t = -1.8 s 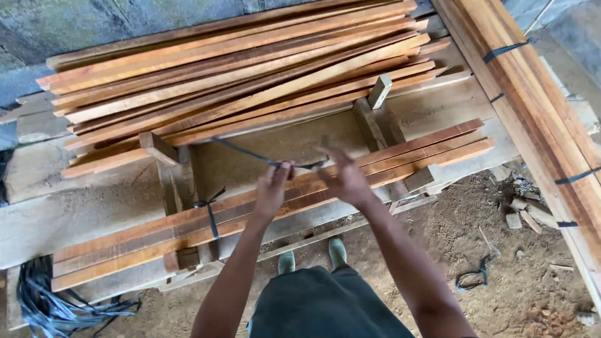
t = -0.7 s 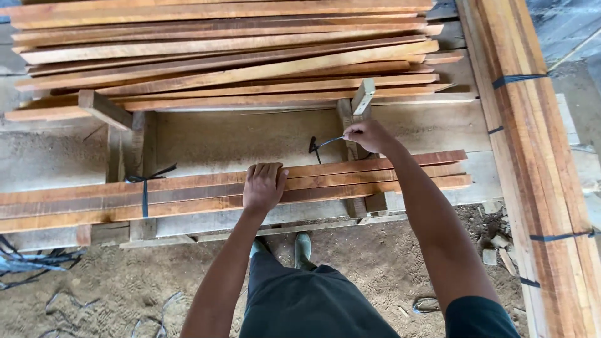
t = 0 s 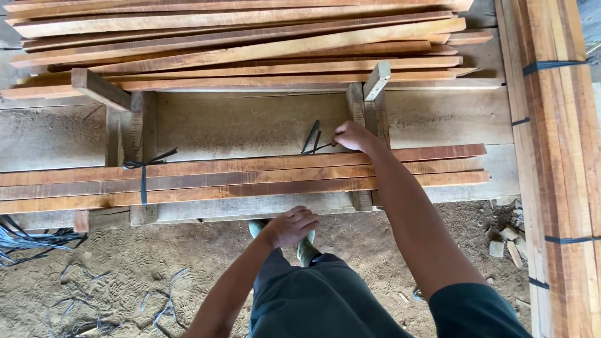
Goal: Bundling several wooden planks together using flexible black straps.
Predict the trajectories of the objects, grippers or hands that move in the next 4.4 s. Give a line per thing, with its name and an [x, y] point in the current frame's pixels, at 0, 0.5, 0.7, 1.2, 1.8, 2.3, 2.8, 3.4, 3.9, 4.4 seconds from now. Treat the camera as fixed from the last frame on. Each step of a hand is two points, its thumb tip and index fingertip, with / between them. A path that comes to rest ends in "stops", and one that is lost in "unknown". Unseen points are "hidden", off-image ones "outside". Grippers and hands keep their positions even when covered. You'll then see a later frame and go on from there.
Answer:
black strap: [317, 146] [316, 144] [313, 137] [320, 196] [340, 174] [345, 165] [347, 189] [350, 160] [349, 162] [352, 158]
left hand: [311, 228]/[318, 222] [325, 184]/[322, 177] [324, 186]/[323, 184] [318, 205]/[321, 199] [332, 215]/[334, 202] [339, 205]/[341, 197] [370, 200]/[364, 177] [350, 138]/[349, 131] [348, 138]/[349, 134] [353, 123]/[355, 119]
right hand: [336, 140]/[336, 145] [332, 144]/[335, 147] [334, 141]/[337, 145] [339, 133]/[340, 139] [350, 180]/[350, 158] [354, 202]/[351, 183] [358, 157]/[350, 153] [376, 123]/[354, 113] [375, 133]/[355, 111] [358, 123]/[352, 122]

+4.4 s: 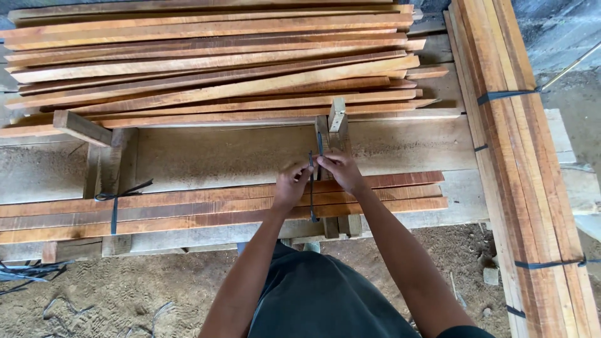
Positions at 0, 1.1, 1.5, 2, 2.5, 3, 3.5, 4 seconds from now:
left hand: [310, 161]/[313, 156] [317, 178]/[313, 168] [315, 170]/[316, 169] [307, 168]/[313, 180] [302, 161]/[308, 174] [304, 163]/[305, 174] [305, 162]/[307, 167] [309, 165]/[308, 177]
right hand: [316, 160]/[313, 158] [321, 152]/[319, 157] [327, 162]/[333, 165] [321, 160]/[321, 169] [313, 171]/[311, 173] [312, 149]/[310, 152] [312, 165]/[314, 162] [312, 153]/[314, 157]

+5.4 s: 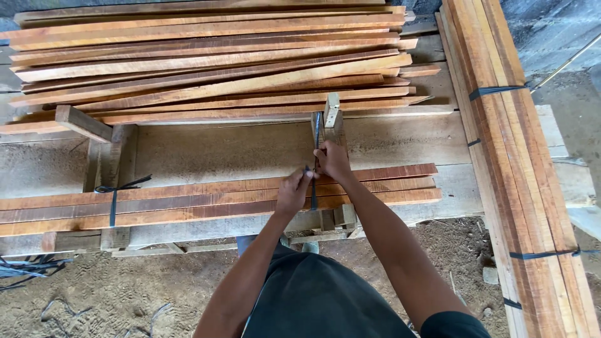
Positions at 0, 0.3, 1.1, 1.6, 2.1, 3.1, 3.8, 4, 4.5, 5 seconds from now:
left hand: [311, 171]/[314, 178] [310, 189]/[314, 193] [301, 174]/[310, 188] [297, 166]/[305, 180] [297, 175]/[307, 183] [296, 162]/[301, 175] [301, 176]/[306, 189] [303, 167]/[309, 180] [296, 169]/[300, 184] [298, 175]/[304, 188]
right hand: [317, 151]/[322, 149] [319, 153]/[322, 150] [297, 151]/[300, 158] [290, 151]/[297, 157] [296, 140]/[301, 149] [301, 135]/[304, 146] [294, 157]/[296, 165] [292, 153]/[293, 161] [296, 142]/[302, 152] [287, 157]/[293, 164]

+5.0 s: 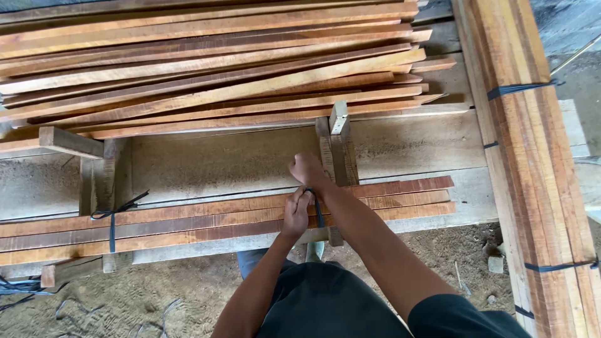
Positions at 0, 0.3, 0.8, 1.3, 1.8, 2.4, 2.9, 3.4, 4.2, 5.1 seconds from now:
left hand: [307, 190]/[313, 204] [311, 190]/[316, 206] [303, 179]/[304, 196] [308, 185]/[313, 199] [313, 181]/[318, 197] [304, 168]/[305, 177] [301, 164]/[306, 172] [309, 184]/[311, 197] [315, 184]/[315, 194] [326, 193]/[323, 189]
right hand: [293, 164]/[300, 170] [299, 159]/[299, 168] [299, 148]/[303, 156] [294, 153]/[300, 160] [297, 149]/[304, 156] [328, 186]/[335, 186] [329, 199]/[317, 190] [329, 199]/[318, 186] [338, 190]/[335, 196] [307, 162]/[308, 157]

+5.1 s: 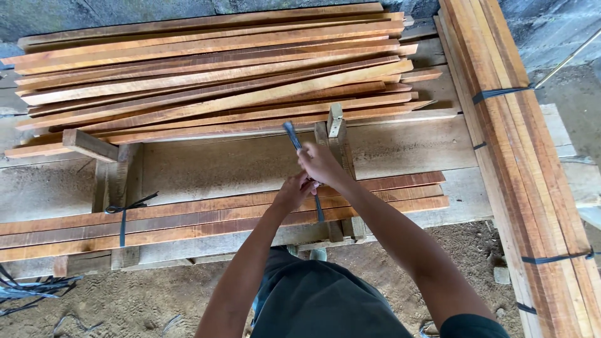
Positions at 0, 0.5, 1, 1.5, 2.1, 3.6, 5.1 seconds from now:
left hand: [317, 185]/[314, 182] [312, 183]/[308, 183] [311, 191]/[303, 182] [311, 189]/[299, 191] [310, 191]/[306, 190] [310, 189]/[309, 194] [266, 199]/[263, 198]
right hand: [299, 155]/[300, 152] [314, 183]/[312, 180] [316, 188]/[314, 183] [311, 187]/[311, 185] [311, 182]/[319, 190] [314, 175]/[317, 171] [303, 175]/[309, 181]

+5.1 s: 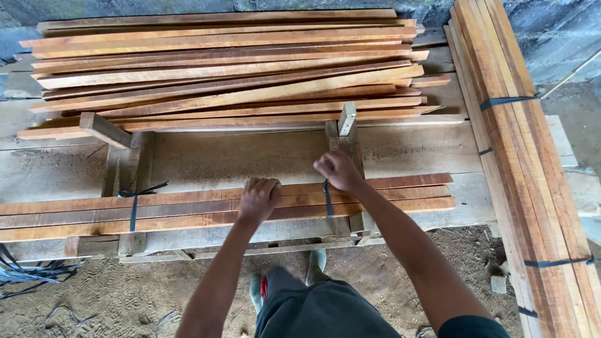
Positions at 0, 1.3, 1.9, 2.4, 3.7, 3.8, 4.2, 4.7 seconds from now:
black strap: [328, 197] [320, 182] [327, 177] [319, 173] hidden hidden hidden hidden
bundle of wooden planks: [216, 207] [202, 205] [201, 189] [198, 191] [203, 179] [196, 180] [194, 181] [201, 181]
left hand: [280, 186]/[277, 186] [180, 218]/[180, 194] [175, 177]/[172, 166] [173, 202]/[155, 172] [154, 196]/[135, 170] [152, 196]/[130, 167] stops
right hand: [317, 163]/[323, 169] [277, 210]/[289, 177] [286, 186]/[290, 163] [280, 208]/[288, 172] [280, 189]/[296, 158] [280, 191]/[297, 164] stops

